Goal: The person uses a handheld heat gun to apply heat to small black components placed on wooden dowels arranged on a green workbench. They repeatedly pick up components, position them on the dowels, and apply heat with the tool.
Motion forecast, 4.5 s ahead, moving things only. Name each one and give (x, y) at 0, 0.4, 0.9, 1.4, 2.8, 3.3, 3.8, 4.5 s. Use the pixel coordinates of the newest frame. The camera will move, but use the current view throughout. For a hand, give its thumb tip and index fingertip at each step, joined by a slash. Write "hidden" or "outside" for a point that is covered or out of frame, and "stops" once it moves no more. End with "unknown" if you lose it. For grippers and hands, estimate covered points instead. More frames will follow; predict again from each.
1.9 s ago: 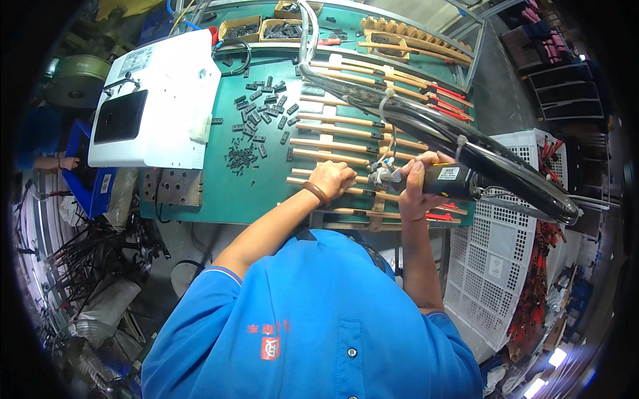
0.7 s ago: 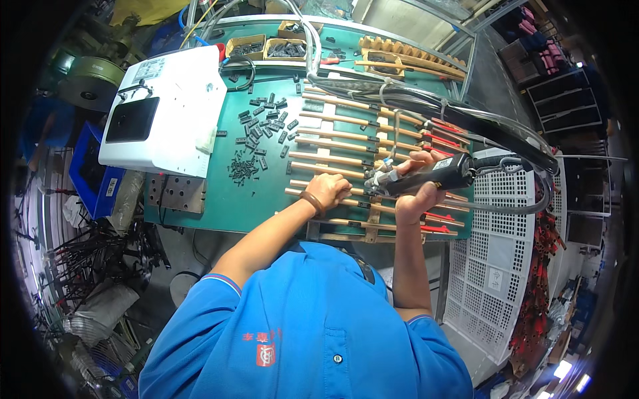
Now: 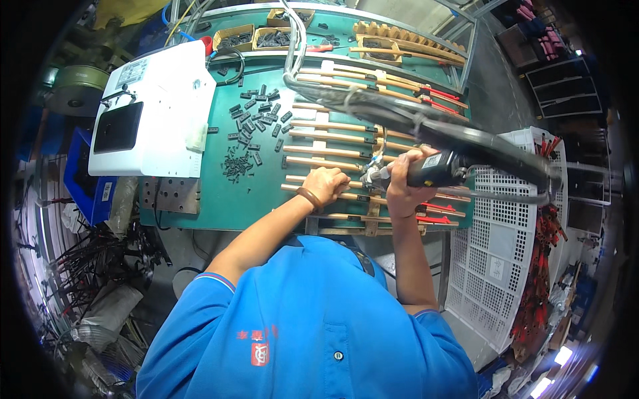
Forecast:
black handheld power tool with metal tip: (421, 172) (467, 151) (456, 146) (443, 152) (429, 147) (452, 134) (443, 133) (424, 124)
left hand: (346, 185)/(345, 182) (348, 185)/(348, 180) (360, 172)/(362, 164) (358, 174)/(358, 167) (353, 173)/(350, 167) (359, 157)/(359, 149) (359, 158)/(357, 151) (352, 156)/(353, 147)
right hand: (401, 157)/(422, 146) (451, 128)/(466, 122) (436, 128)/(455, 118) (418, 135)/(441, 124) (409, 131)/(428, 122) (436, 113)/(451, 108) (423, 115)/(442, 108) (404, 112)/(416, 109)

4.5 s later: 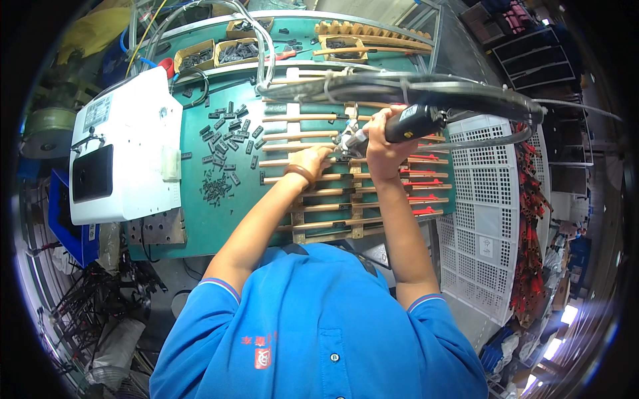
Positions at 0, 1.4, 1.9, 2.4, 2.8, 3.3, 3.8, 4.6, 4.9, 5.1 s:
black handheld power tool with metal tip: (397, 128) (414, 125) (416, 116) (416, 122) (417, 121) (417, 124) (416, 124) (414, 116) stops
left hand: (328, 163)/(328, 154) (333, 152)/(333, 144) (336, 157)/(335, 151) (335, 154)/(336, 146) (336, 153)/(337, 146) (335, 153)/(336, 145) (336, 154)/(337, 144) (337, 150)/(334, 145) (339, 151)/(336, 146) (343, 151)/(340, 146)
right hand: (377, 118)/(388, 113) (401, 113)/(408, 101) (411, 108)/(408, 96) (396, 108)/(391, 110) (397, 106)/(412, 100) (406, 116)/(412, 106) (401, 114)/(413, 106) (403, 105)/(413, 100) (397, 107)/(409, 98) (401, 107)/(407, 100)

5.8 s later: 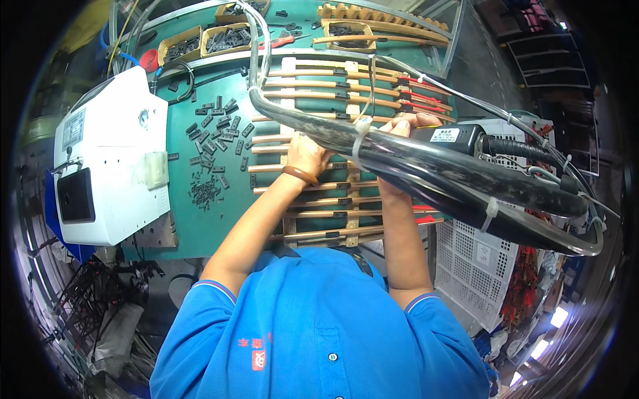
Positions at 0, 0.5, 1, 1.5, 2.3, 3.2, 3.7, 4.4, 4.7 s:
black handheld power tool with metal tip: (419, 139) (404, 132) (390, 147) (399, 151) (439, 129) (417, 144) (415, 149) stops
left hand: (335, 153)/(337, 140) (321, 153)/(324, 149) (320, 153)/(323, 146) (324, 147)/(326, 145) (323, 148)/(324, 144) (337, 153)/(334, 146) stops
right hand: (392, 129)/(403, 115) (399, 137)/(398, 113) (369, 122)/(381, 121) (398, 145)/(403, 129) (436, 102)/(443, 99) (400, 131)/(413, 125) (394, 131)/(410, 120) (397, 129)/(412, 122) (391, 128)/(409, 121)

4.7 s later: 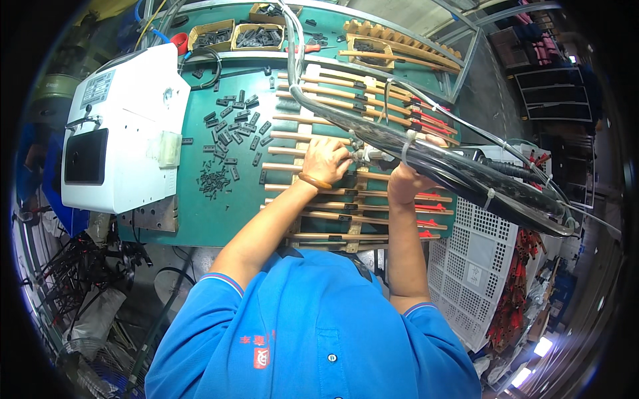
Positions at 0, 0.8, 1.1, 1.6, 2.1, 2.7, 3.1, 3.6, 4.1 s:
black handheld power tool with metal tip: (424, 160) (400, 150) (413, 154) (463, 172) (449, 189) (452, 194) (451, 199) (446, 205) (447, 205)
left hand: (350, 160)/(347, 155) (334, 160)/(334, 153) (334, 158)/(333, 153) (304, 155)/(304, 146) (223, 171)/(220, 167) (227, 178)/(228, 176) (311, 192)/(316, 185) (330, 197)/(332, 189) (336, 196)/(341, 188)
right hand: (408, 139)/(424, 134) (411, 143)/(409, 132) (399, 138)/(419, 129) (459, 151)/(476, 138) (448, 166)/(465, 151) (446, 172)/(463, 158) (446, 182)/(464, 160) (438, 188)/(458, 166) (437, 190)/(459, 167)

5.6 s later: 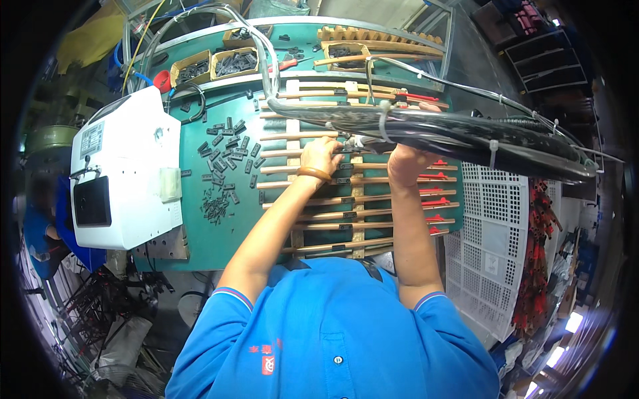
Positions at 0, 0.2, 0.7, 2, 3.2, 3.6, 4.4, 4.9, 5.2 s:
black handheld power tool with metal tip: (414, 140) (416, 128) (411, 126) (416, 119) (413, 130) (423, 138) (427, 140) (424, 141) (422, 124)
left hand: (340, 159)/(339, 148) (342, 155)/(336, 151) (338, 157)/(335, 151) (330, 153)/(327, 147) (224, 189)/(222, 185) (275, 179)/(274, 170) (340, 168)/(341, 161) (336, 168)/(337, 162) (336, 156)/(337, 139)
right hand: (399, 124)/(417, 115) (398, 119)/(405, 108) (385, 117)/(396, 105) (400, 100)/(418, 85) (412, 110)/(428, 91) (416, 125)/(432, 111) (411, 123)/(423, 107) (417, 125)/(423, 108) (411, 111)/(423, 95)

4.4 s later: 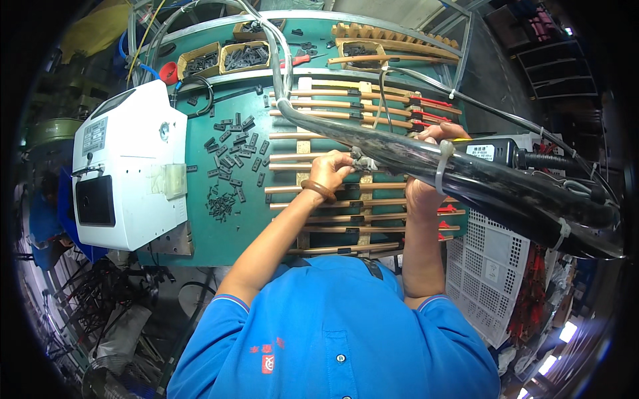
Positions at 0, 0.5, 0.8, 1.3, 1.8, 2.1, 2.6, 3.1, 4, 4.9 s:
black handheld power tool with metal tip: (444, 158) (441, 159) (440, 140) (426, 111) (423, 115) (415, 117) (402, 112) (406, 108) (464, 131) (457, 171)
left hand: (350, 170)/(351, 163) (346, 170)/(347, 165) (346, 158)/(348, 141) (349, 138)/(350, 127) (353, 137)/(353, 128) (330, 142)/(327, 132) (332, 141)/(332, 133) (329, 138)/(325, 137) (317, 137)/(318, 128) (231, 188)/(234, 184)
right hand: (430, 139)/(442, 123) (436, 144)/(442, 123) (430, 126)/(443, 109) (414, 92)/(427, 83) (403, 100)/(420, 87) (396, 100)/(411, 90) (400, 101)/(400, 93) (389, 99)/(397, 89) (457, 107)/(469, 96) (450, 147)/(465, 127)

